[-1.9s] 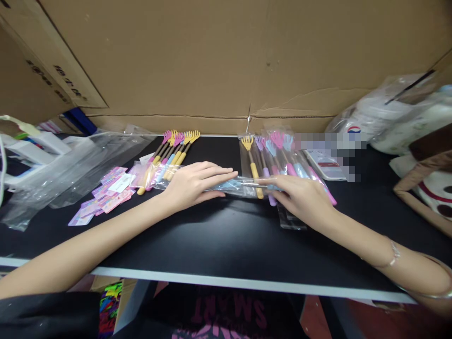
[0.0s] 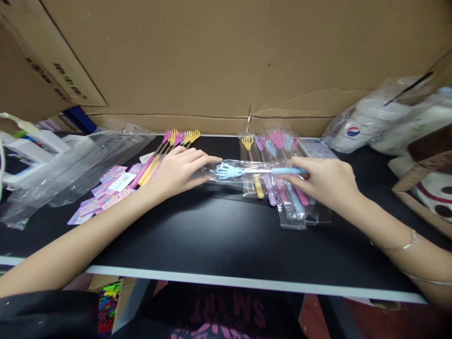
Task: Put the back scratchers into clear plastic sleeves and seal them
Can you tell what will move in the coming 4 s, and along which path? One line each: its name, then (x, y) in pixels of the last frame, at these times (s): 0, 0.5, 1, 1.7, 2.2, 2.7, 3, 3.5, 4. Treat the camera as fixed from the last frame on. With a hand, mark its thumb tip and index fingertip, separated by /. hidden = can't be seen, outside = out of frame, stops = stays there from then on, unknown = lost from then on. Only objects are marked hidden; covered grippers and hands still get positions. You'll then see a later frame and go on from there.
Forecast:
blue back scratcher: (260, 171) (254, 172) (262, 165) (259, 172) (257, 171) (253, 174) (249, 176) (246, 179) (246, 173)
clear plastic sleeve: (249, 172) (247, 172) (249, 164) (251, 172) (251, 171) (250, 176) (248, 177) (246, 182) (246, 173)
left hand: (213, 176)/(218, 161) (211, 176)/(217, 157) (202, 171)/(206, 152) (205, 177)/(211, 163) (208, 181)/(212, 162) (215, 187)/(218, 166) (216, 187)/(218, 166) (219, 189)/(221, 170) (215, 181)/(218, 164)
right hand: (280, 173)/(293, 175) (287, 178)/(285, 174) (288, 170)/(283, 166) (282, 173)/(286, 173) (279, 173)/(285, 171) (277, 178)/(279, 173) (283, 181)/(273, 174) (277, 184)/(265, 175) (276, 181)/(273, 165)

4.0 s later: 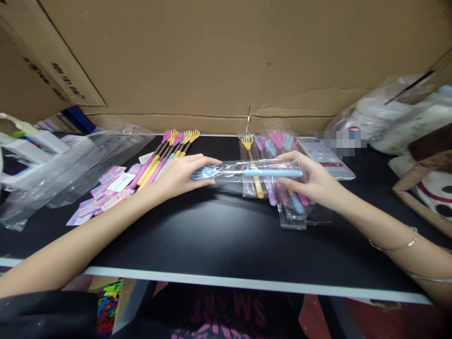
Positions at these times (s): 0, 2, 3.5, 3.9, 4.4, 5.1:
blue back scratcher: (246, 173) (251, 153) (243, 166) (229, 184) (228, 177) (232, 178)
clear plastic sleeve: (246, 173) (259, 155) (246, 168) (233, 192) (231, 184) (232, 185)
right hand: (276, 181)/(273, 165) (291, 156)/(280, 154) (274, 191)/(262, 181) (251, 218)/(245, 210) (251, 218)/(239, 207) (252, 219)/(234, 215)

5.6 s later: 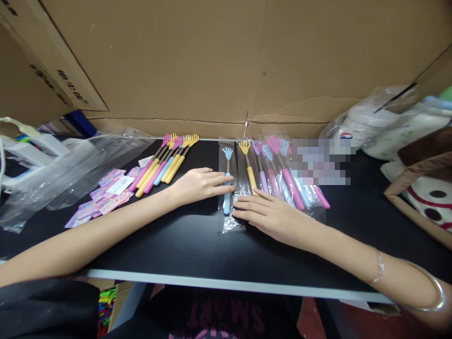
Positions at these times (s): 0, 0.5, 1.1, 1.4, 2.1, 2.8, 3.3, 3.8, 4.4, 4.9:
blue back scratcher: (227, 181) (228, 180) (227, 179) (227, 178) (228, 179) (226, 177) (225, 175) stops
clear plastic sleeve: (227, 186) (228, 184) (227, 179) (227, 178) (228, 177) (226, 175) (225, 173) stops
left hand: (223, 185)/(233, 187) (227, 212)/(229, 203) (227, 208)/(222, 206) (230, 209)/(222, 206) (225, 201)/(224, 199) (224, 202)/(226, 198) (223, 199)/(221, 195) (222, 196)/(216, 195) (220, 200)/(216, 199) (219, 200)/(215, 199)
right hand: (249, 218)/(233, 215) (249, 217)/(233, 210) (244, 230)/(238, 215) (238, 216)/(240, 216) (234, 202)/(240, 203) (234, 203)/(234, 204) (234, 204)/(233, 200) (235, 202)/(228, 197) (237, 205)/(229, 197) (239, 204)/(231, 197)

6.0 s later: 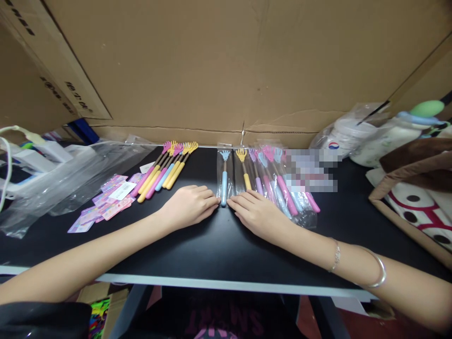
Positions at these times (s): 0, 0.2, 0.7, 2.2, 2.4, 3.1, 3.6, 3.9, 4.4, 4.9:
blue back scratcher: (225, 178) (224, 178) (225, 178) (226, 178) (225, 179) (225, 178) (227, 175) (230, 177) (228, 178) (232, 185)
clear plastic sleeve: (225, 176) (224, 176) (225, 176) (226, 176) (225, 177) (225, 176) (227, 173) (230, 175) (229, 176) (233, 183)
left hand: (217, 205)/(215, 204) (217, 205)/(214, 204) (217, 205)/(215, 204) (218, 203)/(217, 202) (218, 203)/(220, 197) (219, 202)/(216, 201) (218, 195)/(215, 196) (223, 206)/(221, 200) (217, 201)/(221, 203) (229, 222)/(233, 223)
right hand: (235, 209)/(228, 203) (235, 209)/(228, 203) (235, 210)/(228, 203) (239, 208)/(228, 204) (239, 208)/(229, 202) (238, 209)/(230, 204) (236, 214)/(225, 200) (236, 218)/(223, 204) (237, 211)/(224, 205) (234, 215)/(236, 221)

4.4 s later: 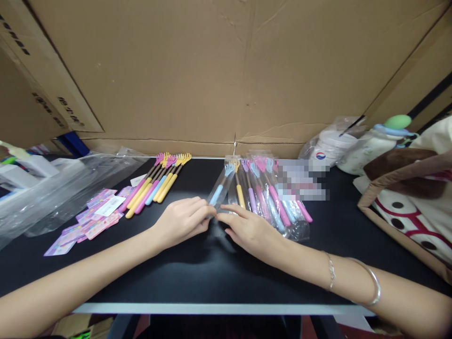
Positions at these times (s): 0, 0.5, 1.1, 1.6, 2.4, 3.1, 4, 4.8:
blue back scratcher: (219, 189) (223, 197) (226, 200) (234, 180) (247, 183) stops
clear plastic sleeve: (220, 187) (223, 195) (225, 198) (234, 177) (247, 180) stops
left hand: (208, 214)/(212, 217) (220, 236)/(224, 238) (215, 229)/(217, 230) (225, 222)/(218, 222) (245, 212)/(244, 210) (224, 224)/(238, 215) (219, 218)/(231, 216) (131, 162)/(123, 160)
right hand: (228, 224)/(215, 218) (225, 229)/(228, 235) (227, 230)/(232, 238) (235, 227)/(239, 228) (260, 208)/(254, 210) (259, 213)/(254, 214) (227, 264)/(219, 263) (228, 259)/(218, 262)

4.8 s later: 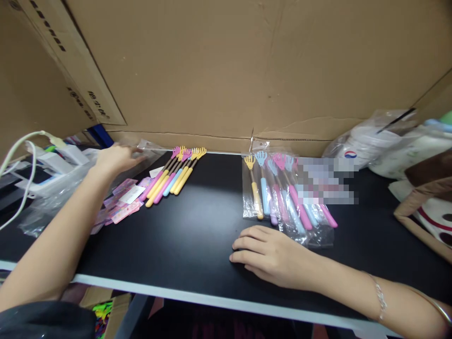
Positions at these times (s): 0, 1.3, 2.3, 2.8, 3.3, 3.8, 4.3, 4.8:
clear plastic sleeve: (106, 169) (124, 165) (197, 177) (217, 201) (218, 202) (224, 203) (250, 183) (223, 186)
left hand: (151, 155)/(143, 152) (163, 162)/(149, 157) (230, 180)/(232, 179) (237, 209)/(241, 209) (242, 216)/(240, 213) (239, 210)/(241, 209) (229, 188)/(230, 187) (229, 178)/(228, 179)
right hand: (245, 258)/(233, 259) (244, 259)/(232, 258) (246, 257)/(233, 258) (249, 249)/(238, 250) (253, 218)/(252, 217) (260, 210)/(256, 214) (297, 170)/(293, 170) (292, 172)/(293, 154)

